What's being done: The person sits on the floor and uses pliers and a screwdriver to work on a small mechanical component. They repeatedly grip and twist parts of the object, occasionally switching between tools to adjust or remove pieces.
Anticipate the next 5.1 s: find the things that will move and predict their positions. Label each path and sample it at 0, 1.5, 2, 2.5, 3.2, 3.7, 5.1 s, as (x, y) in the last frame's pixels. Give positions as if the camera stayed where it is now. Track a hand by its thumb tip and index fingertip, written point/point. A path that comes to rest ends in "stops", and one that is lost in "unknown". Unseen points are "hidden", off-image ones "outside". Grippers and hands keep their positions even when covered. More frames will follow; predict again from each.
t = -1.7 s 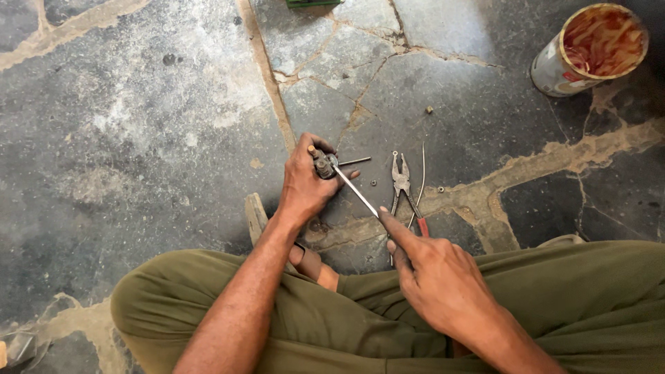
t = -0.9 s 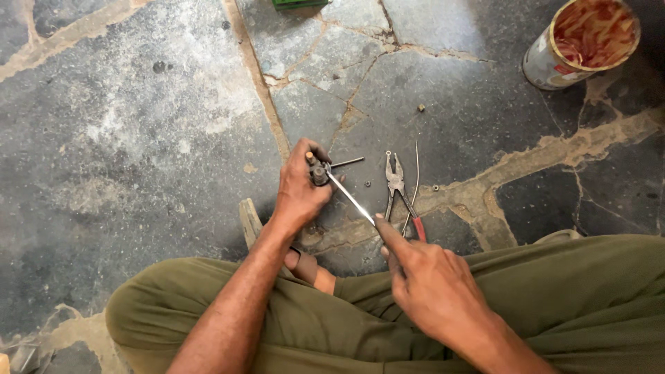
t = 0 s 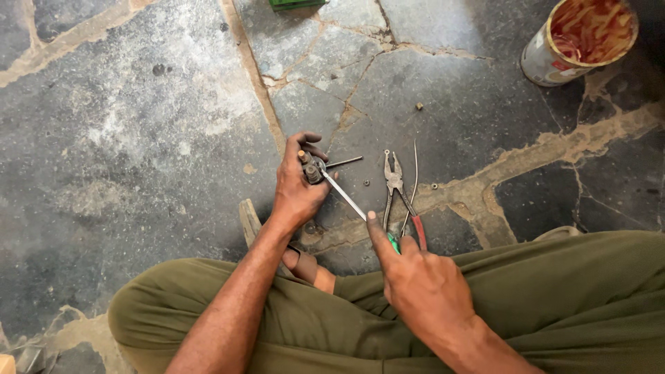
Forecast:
small dark cylindrical solenoid with terminal studs: (313, 169) (312, 171) (309, 167) (308, 168) (304, 163) (300, 171) (296, 168)
green-handled screwdriver: (367, 219) (368, 220) (370, 216) (368, 216) (377, 216) (374, 222) (358, 230)
left hand: (335, 175)/(315, 138) (333, 178)/(317, 147) (328, 173)/(312, 147) (329, 179)/(317, 155) (322, 173)/(301, 144) (312, 196)/(309, 154) (317, 186)/(308, 158)
right hand: (396, 268)/(372, 212) (400, 265)/(376, 214) (383, 249)/(378, 214) (388, 252)/(375, 210) (390, 245)/(383, 210) (386, 248)/(383, 218) (372, 263)/(368, 226)

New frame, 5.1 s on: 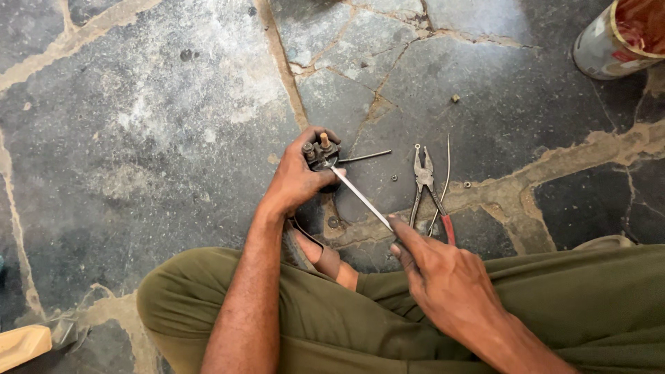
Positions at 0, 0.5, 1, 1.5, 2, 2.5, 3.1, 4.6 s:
green-handled screwdriver: (384, 221) (384, 221) (385, 221) (386, 220) (390, 216) (387, 219) (391, 217) (398, 212)
left hand: (342, 174)/(334, 145) (342, 174)/(335, 146) (342, 176)/(338, 148) (338, 176)/(339, 143) (349, 170)/(334, 140) (363, 167)/(331, 136) (367, 167)/(332, 140) (348, 173)/(342, 145)
right hand: (399, 255)/(395, 217) (395, 253)/(393, 218) (398, 248)/(395, 218) (398, 237)/(395, 218) (402, 227)/(404, 212) (400, 249)/(395, 211) (403, 247)/(398, 209) (407, 239)/(405, 203)

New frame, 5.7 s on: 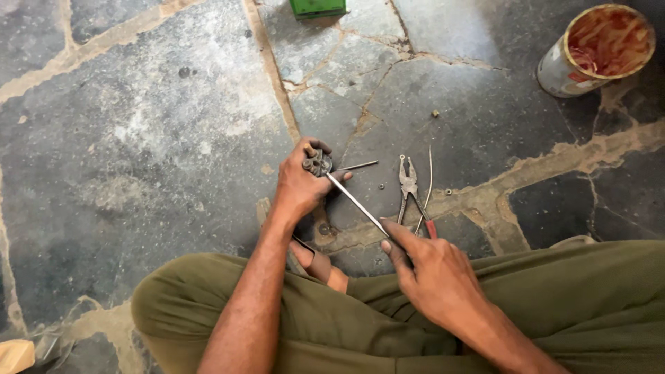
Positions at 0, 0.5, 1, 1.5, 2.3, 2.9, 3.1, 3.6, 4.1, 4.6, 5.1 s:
small dark cylindrical solenoid with terminal studs: (318, 163) (319, 163) (316, 161) (314, 161) (305, 165) (315, 159) (316, 158) (318, 157) (323, 159) (325, 168) (360, 185)
green-handled screwdriver: (379, 226) (369, 207) (368, 215) (365, 227) (358, 206) (365, 263) (360, 263) (305, 240) (337, 234) (407, 214) (279, 253)
left hand: (349, 175)/(325, 153) (349, 176)/(325, 154) (345, 174)/(317, 151) (331, 178)/(318, 154) (327, 184)/(323, 156) (342, 173)/(321, 152) (344, 172)/(323, 151) (344, 167)/(320, 150) (329, 168)/(318, 149) (346, 184)/(320, 154) (375, 220)/(371, 166)
right hand: (389, 246)/(386, 221) (387, 244)/(384, 211) (392, 248)/(380, 208) (386, 245)/(385, 216) (389, 226)/(384, 202) (397, 237)/(400, 221) (391, 237)/(396, 221) (389, 238)/(392, 215) (416, 238)/(414, 209) (446, 222)/(454, 200) (393, 204)/(398, 187)

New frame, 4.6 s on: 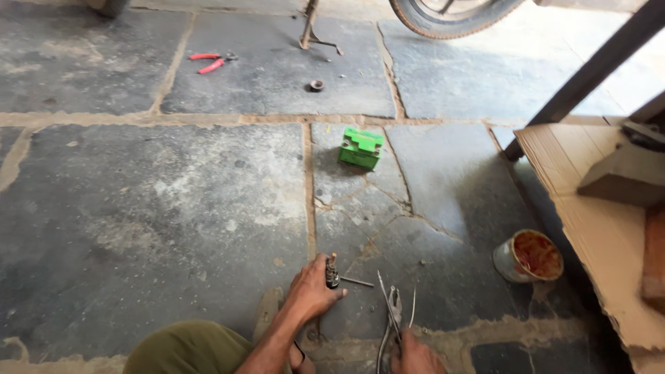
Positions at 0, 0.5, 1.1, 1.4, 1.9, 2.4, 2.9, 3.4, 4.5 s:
small dark cylindrical solenoid with terminal studs: (331, 274) (356, 296) (364, 299) (366, 301) (367, 303) stops
green-handled screwdriver: (396, 325) (384, 305) stops
left hand: (345, 292)/(329, 263) (363, 327)/(365, 284) (369, 327)/(373, 282) (368, 324)/(376, 285) (372, 330)/(379, 289) (372, 333)/(377, 287) (370, 329)/(379, 288) stops
right hand: (397, 354)/(404, 336) (382, 317)/(385, 305) (371, 308)/(375, 305) (374, 311)/(377, 310) (377, 311)/(383, 296) (385, 311)/(383, 295) (376, 315)/(382, 296) (376, 312)/(381, 307) (378, 311)/(382, 308)

